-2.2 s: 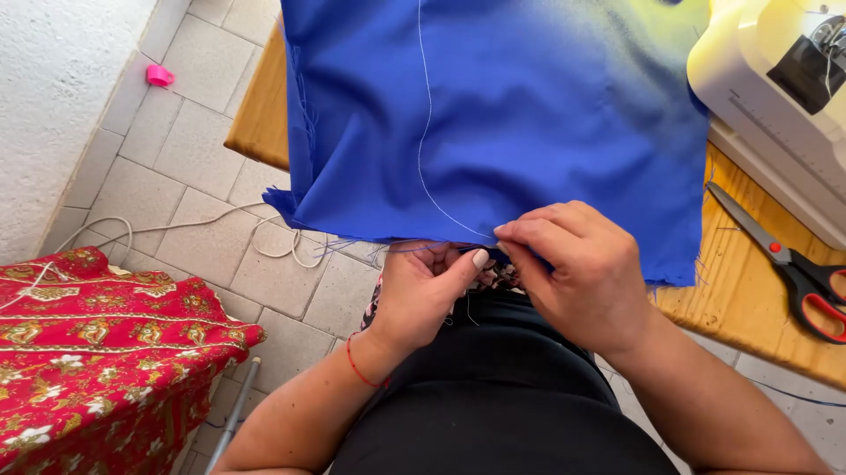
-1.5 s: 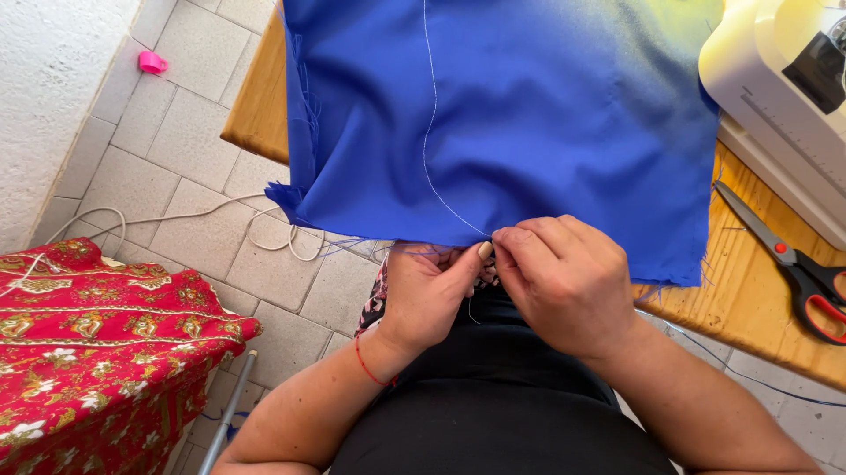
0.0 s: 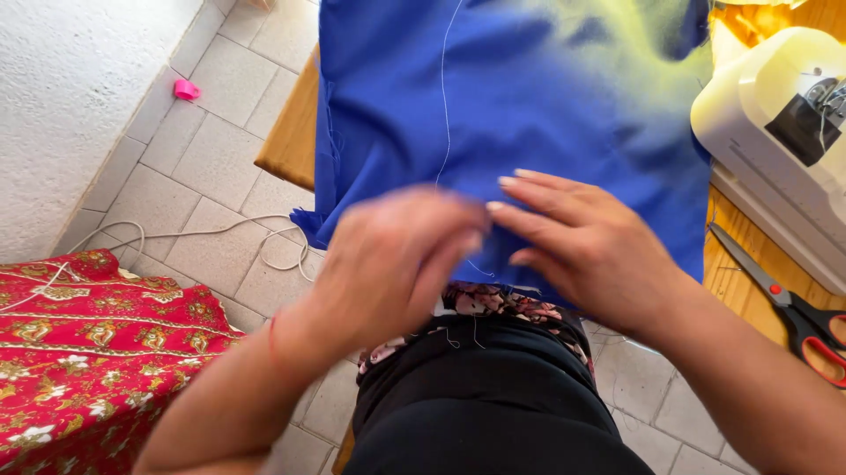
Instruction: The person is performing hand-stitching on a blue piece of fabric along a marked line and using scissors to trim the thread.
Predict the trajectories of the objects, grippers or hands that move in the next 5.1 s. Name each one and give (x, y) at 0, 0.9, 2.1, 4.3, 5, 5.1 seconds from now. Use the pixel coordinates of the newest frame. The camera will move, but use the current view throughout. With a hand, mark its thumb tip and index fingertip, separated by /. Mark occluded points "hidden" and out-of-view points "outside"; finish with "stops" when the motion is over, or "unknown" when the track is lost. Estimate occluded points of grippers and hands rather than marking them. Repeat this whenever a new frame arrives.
blue fabric: (510, 139) (488, 114) (488, 105) (496, 136) (493, 157) (493, 160)
long white thread: (447, 125) (447, 125) (428, 116) (441, 140) stops
left hand: (472, 237)/(482, 226) (460, 277)/(457, 141) outside (458, 33)/(423, 38) (428, 269)/(429, 307) (426, 270)/(425, 299)
right hand: (511, 259)/(495, 212) (511, 14)/outside outside (516, 232)/(493, 209) (503, 299)/(499, 248) (509, 299)/(501, 249)

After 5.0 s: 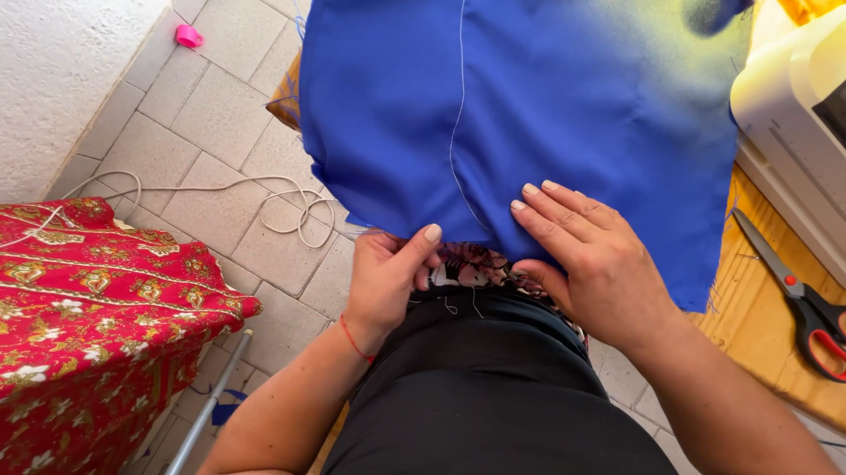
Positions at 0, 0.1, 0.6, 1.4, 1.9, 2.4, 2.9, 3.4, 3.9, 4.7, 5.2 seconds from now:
blue fabric: (518, 112) (518, 115) (515, 118) (517, 111) (519, 111) (521, 109) (517, 124) (519, 119) (523, 106) (537, 70) (546, 64)
scissors with black and red handles: (791, 282) (791, 282) (791, 282) (791, 282) (791, 282) (791, 282) (779, 278) (824, 245) (694, 159) (620, 111) (639, 53)
long white thread: (461, 99) (461, 99) (461, 99) (461, 99) (455, 94) (457, 93) (465, 30) stops
left hand: (438, 228)/(436, 268) (436, 228)/(433, 259) (463, 224)/(463, 271) (507, 248)/(512, 235) (510, 231)/(509, 249) (508, 231)/(503, 240) (471, 222)/(467, 256) (479, 228)/(465, 271) (435, 182)/(423, 216) (429, 165)/(416, 148) (480, 90)/(453, 75)
right hand: (515, 263)/(516, 208) (520, 264)/(517, 210) (553, 236)/(523, 216) (530, 216)/(507, 214) (525, 207)/(514, 217) (515, 214)/(518, 216) (747, 259)/(747, 222) (804, 243)/(827, 196) (544, 162)/(525, 156) (503, 95)/(505, 93) (521, 73)/(508, 89)

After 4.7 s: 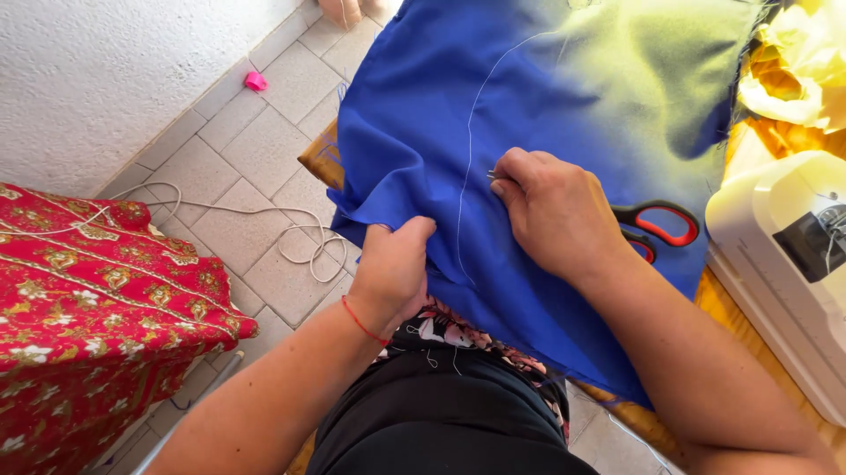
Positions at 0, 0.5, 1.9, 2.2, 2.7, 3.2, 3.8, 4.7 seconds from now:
blue fabric: (535, 165) (540, 162) (526, 153) stops
scissors with black and red handles: (595, 214) (608, 172) (578, 199) (571, 180) stops
left hand: (429, 230)/(421, 213) (478, 176)/(460, 159) (458, 188)/(446, 159) (457, 189)/(447, 159) (462, 191)/(455, 166) stops
right hand: (500, 182)/(502, 180) (511, 170)/(499, 180) (490, 183)/(489, 188) (496, 183)/(478, 172) (485, 191)/(486, 192) stops

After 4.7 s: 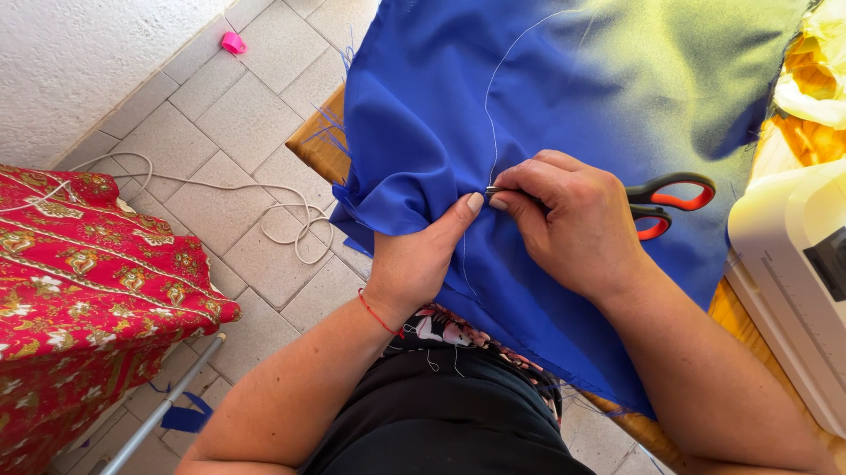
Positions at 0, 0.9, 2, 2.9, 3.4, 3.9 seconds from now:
blue fabric: (553, 148) (554, 151) (551, 165) (521, 197) (529, 200) (529, 202)
scissors with black and red handles: (608, 198) (623, 198) (611, 217) (604, 282) (610, 286) (616, 286)
left hand: (477, 192)/(470, 164) (478, 198)/(470, 168) (473, 202)/(464, 169) (473, 317)/(482, 324) (480, 319)/(487, 323) (483, 318)/(492, 328)
right hand: (497, 190)/(499, 192) (511, 184)/(510, 184) (495, 209)/(499, 208) (492, 313)/(506, 316) (492, 313)/(508, 314) (496, 313)/(516, 313)

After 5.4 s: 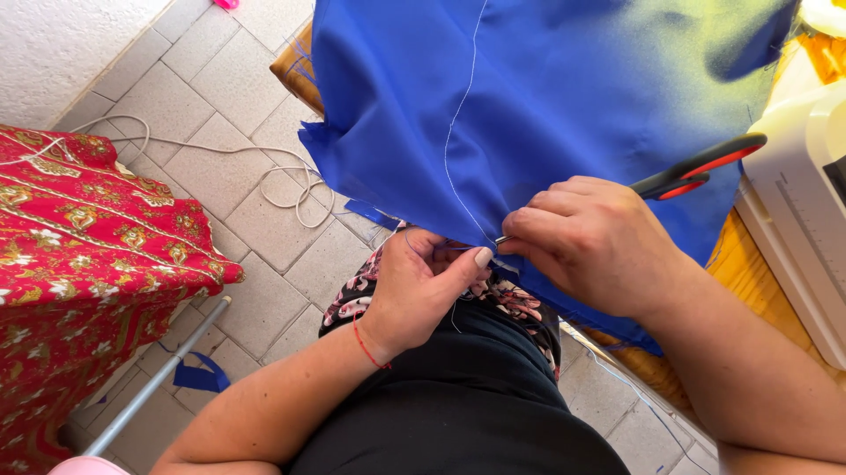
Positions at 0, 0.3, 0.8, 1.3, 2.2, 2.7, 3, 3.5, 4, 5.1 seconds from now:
blue fabric: (529, 119) (528, 119) (529, 118) (529, 119) (531, 117) (531, 118) (528, 118) (523, 121) (523, 116) (516, 104)
scissors with black and red handles: (624, 197) (624, 197) (624, 198) (620, 196) (625, 201) (619, 204) (735, 201) (667, 198) stops
long white thread: (465, 98) (465, 98) (465, 98) (465, 98) (465, 98) (465, 98) (465, 98) (465, 98) (464, 92) (464, 78)
left hand: (489, 253)/(492, 256) (483, 245)/(488, 260) (485, 246)/(488, 263) (485, 244)/(492, 261) (486, 244)/(486, 271) (487, 247)/(483, 275) (482, 245)/(488, 262) (482, 248)/(489, 249) (490, 241)/(495, 251) (492, 227)/(492, 251)
right hand: (500, 236)/(517, 239) (495, 236)/(518, 237) (496, 237)/(517, 237) (494, 243)/(513, 239) (498, 242)/(523, 238) (501, 250)/(511, 232) (600, 169)/(609, 152) (496, 244)/(492, 232) (497, 235)/(510, 243) (494, 249)/(520, 228)

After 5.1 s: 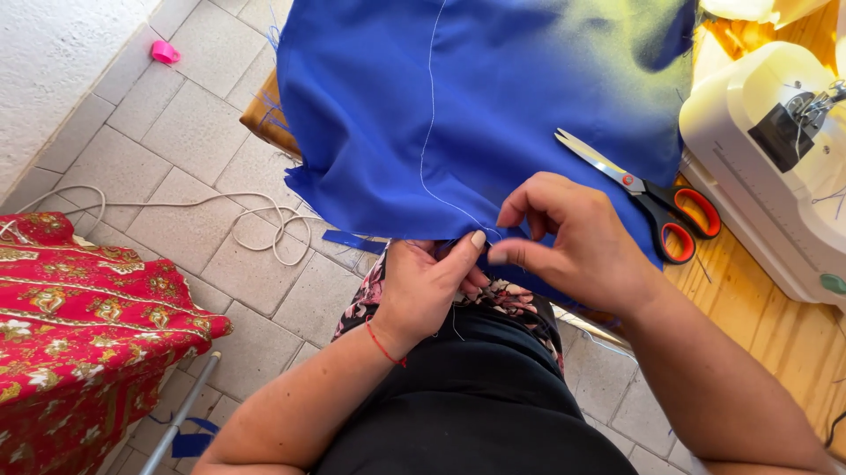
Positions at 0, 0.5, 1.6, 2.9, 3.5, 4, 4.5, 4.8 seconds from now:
blue fabric: (482, 119) (482, 119) (489, 113) (496, 117) stops
left hand: (482, 233)/(486, 255) (483, 238)/(488, 257) (464, 226)/(469, 230) (494, 245)/(480, 238) (474, 215)/(461, 207) (469, 193)/(450, 180) (448, 173)/(439, 155) (475, 239)/(477, 233)
right hand: (488, 254)/(508, 229) (494, 227)/(504, 232) (481, 260)/(505, 260) (499, 247)/(513, 258) (491, 264)/(507, 275) (484, 286)/(504, 287) (494, 277)/(508, 281) (486, 288)/(502, 290)

